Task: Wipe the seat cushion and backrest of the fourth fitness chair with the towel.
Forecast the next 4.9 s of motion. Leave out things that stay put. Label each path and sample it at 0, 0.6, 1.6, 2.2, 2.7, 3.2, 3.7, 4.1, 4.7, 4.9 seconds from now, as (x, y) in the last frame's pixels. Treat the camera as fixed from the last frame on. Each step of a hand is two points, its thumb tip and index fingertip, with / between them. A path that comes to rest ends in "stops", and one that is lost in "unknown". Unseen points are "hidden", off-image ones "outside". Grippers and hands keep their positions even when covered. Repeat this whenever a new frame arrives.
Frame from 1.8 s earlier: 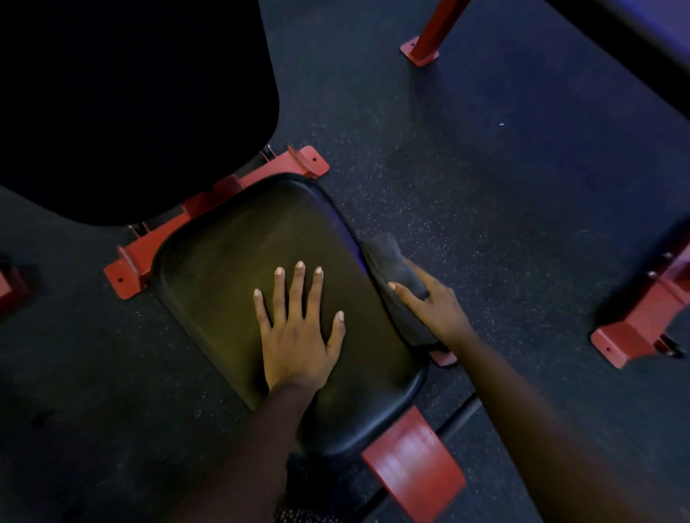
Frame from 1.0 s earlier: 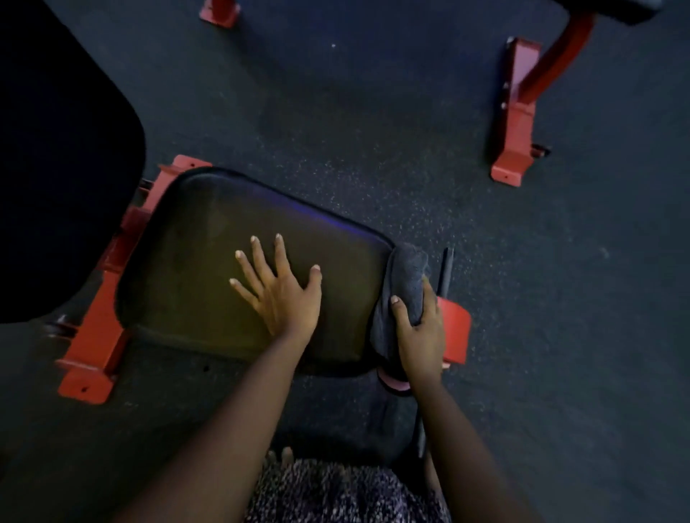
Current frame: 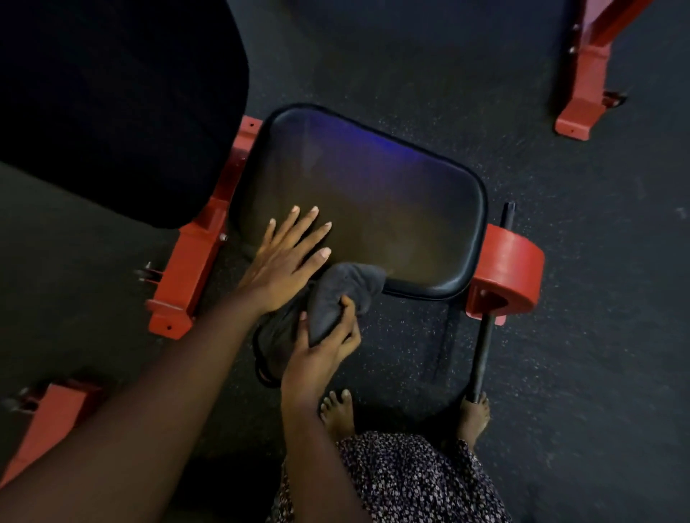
dark gray towel with pink underside: (323, 310) (361, 260) (289, 146) (331, 194) (329, 203) (340, 195) outside hidden hidden hidden
left hand: (321, 253)/(324, 219) (257, 334)/(269, 322) (287, 254)/(278, 267) (307, 230)/(270, 213) (313, 239)/(278, 216) (264, 238)/(216, 213) unknown
right hand: (302, 318)/(338, 295) (384, 295)/(345, 310) (289, 151)/(251, 138) (340, 235)/(310, 198) (337, 240)/(308, 204) (338, 210)/(307, 183) unknown

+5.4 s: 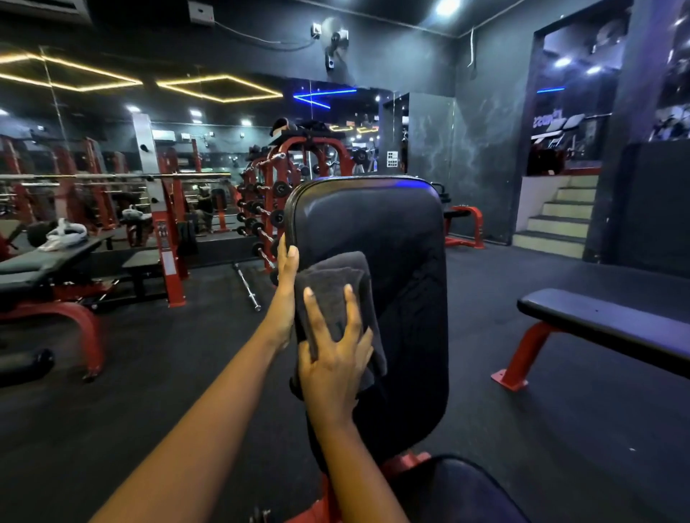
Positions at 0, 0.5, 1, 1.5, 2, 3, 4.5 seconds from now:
dark gray towel with pink underside: (336, 307) (437, 323) (442, 339) (338, 422) (453, 406) (379, 179) (457, 365)
left hand: (298, 249)/(292, 236) (328, 312)/(290, 280) (326, 314)/(292, 284) (320, 360)/(303, 336) (344, 387)/(296, 353) (318, 233)/(278, 202) (391, 346)/(402, 304)
right hand: (306, 345)/(313, 289) (431, 332)/(456, 295) (419, 334)/(465, 309) (316, 458)/(335, 409) (457, 418)/(490, 397) (362, 207)/(356, 145) (457, 358)/(460, 332)

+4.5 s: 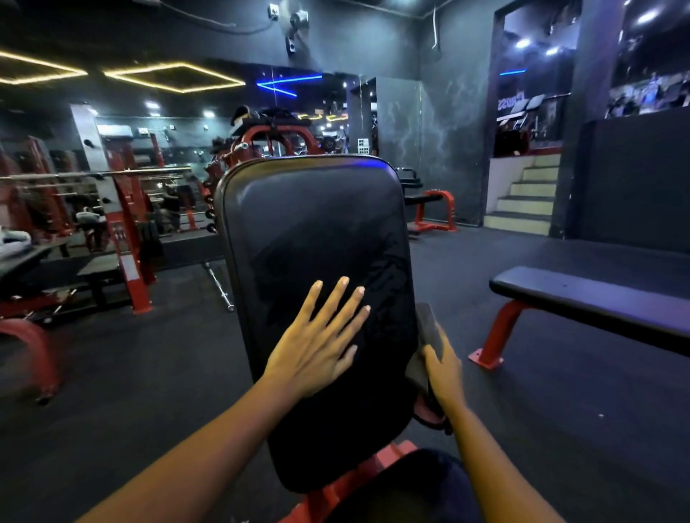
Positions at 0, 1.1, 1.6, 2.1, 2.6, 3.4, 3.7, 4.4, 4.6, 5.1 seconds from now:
dark gray towel with pink underside: (427, 356) (418, 412) (357, 474) (299, 500) (239, 213) (307, 444) (332, 479) outside outside outside
left hand: (353, 343)/(362, 296) (357, 344)/(362, 301) (318, 397)/(325, 344) (257, 410)/(232, 372) (203, 325)/(251, 314) (250, 366)/(264, 351) (291, 377)/(266, 347) outside/(351, 520) outside/(381, 513) outside
right hand: (426, 348)/(429, 320) (414, 401)/(447, 393) (350, 458)/(400, 439) (294, 506)/(308, 437) (240, 251)/(189, 207) (296, 485)/(274, 477) outside/(289, 521) outside outside outside

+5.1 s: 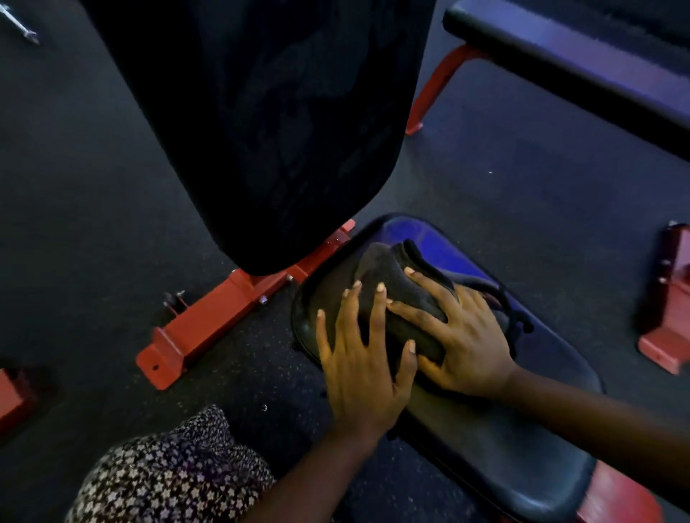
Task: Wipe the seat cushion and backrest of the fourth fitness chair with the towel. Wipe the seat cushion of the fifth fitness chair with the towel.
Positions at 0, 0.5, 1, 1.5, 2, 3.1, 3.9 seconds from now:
dark gray towel with pink underside: (415, 297) (419, 343) hidden hidden hidden outside outside
left hand: (407, 334)/(376, 287) (373, 369)/(361, 314) unknown

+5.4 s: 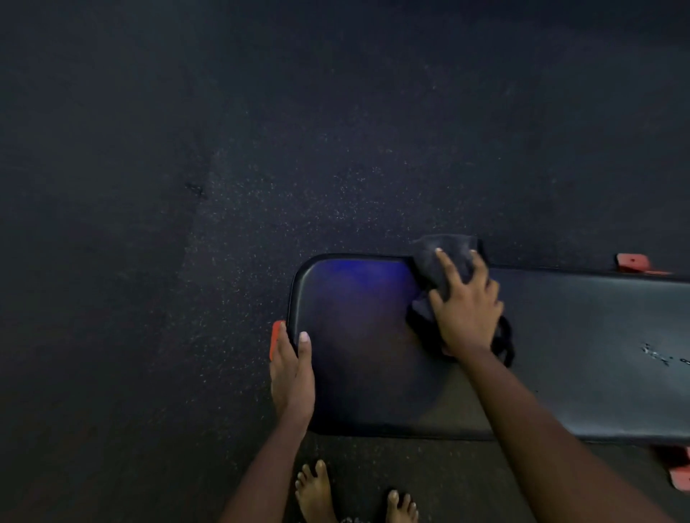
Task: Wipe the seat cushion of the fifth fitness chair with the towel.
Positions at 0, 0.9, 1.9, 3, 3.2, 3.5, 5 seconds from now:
dark gray towel with pink underside: (451, 289) (489, 378) (616, 298) outside (689, 316) outside outside
left hand: (302, 331)/(279, 317) (441, 388)/(413, 334) (515, 376)/(479, 335) (669, 386)/(643, 342) (664, 384)/(633, 341) (667, 382)/(636, 340) outside
right hand: (431, 291)/(445, 249) (458, 405)/(482, 356) (588, 309)/(606, 272) outside (673, 329)/(680, 290) outside outside

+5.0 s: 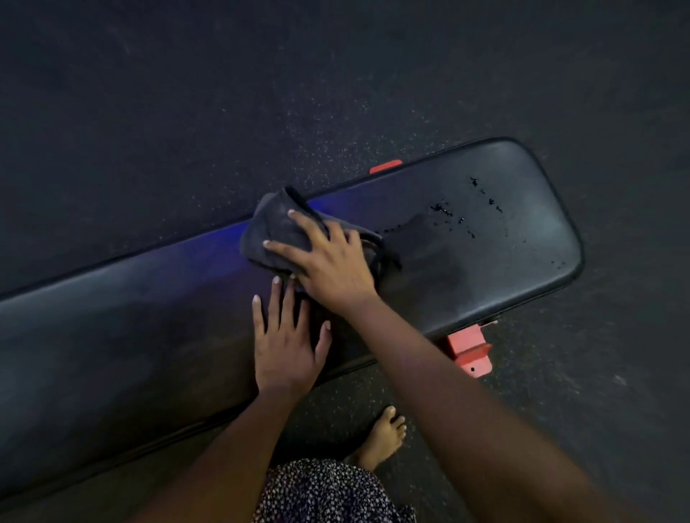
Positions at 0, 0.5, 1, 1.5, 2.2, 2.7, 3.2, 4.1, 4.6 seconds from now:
dark gray towel with pink underside: (300, 237) (468, 182) (488, 241) (563, 193) (530, 140) (593, 238) (551, 301) (227, 427) (219, 431)
left hand: (323, 321)/(301, 290) (323, 314)/(303, 279) (440, 266)/(420, 224) (489, 253)/(472, 216) (491, 249)/(467, 218) (486, 255)/(467, 219) (479, 264)/(473, 219) (155, 394)/(172, 346) (111, 424)/(133, 375)
right hand: (302, 269)/(278, 236) (454, 196)/(452, 153) (486, 273)/(478, 235) (555, 215)/(550, 178) (524, 155)/(535, 115) (585, 242)/(603, 214) (534, 291)/(587, 300) (193, 423)/(249, 418) (199, 414)/(265, 419)

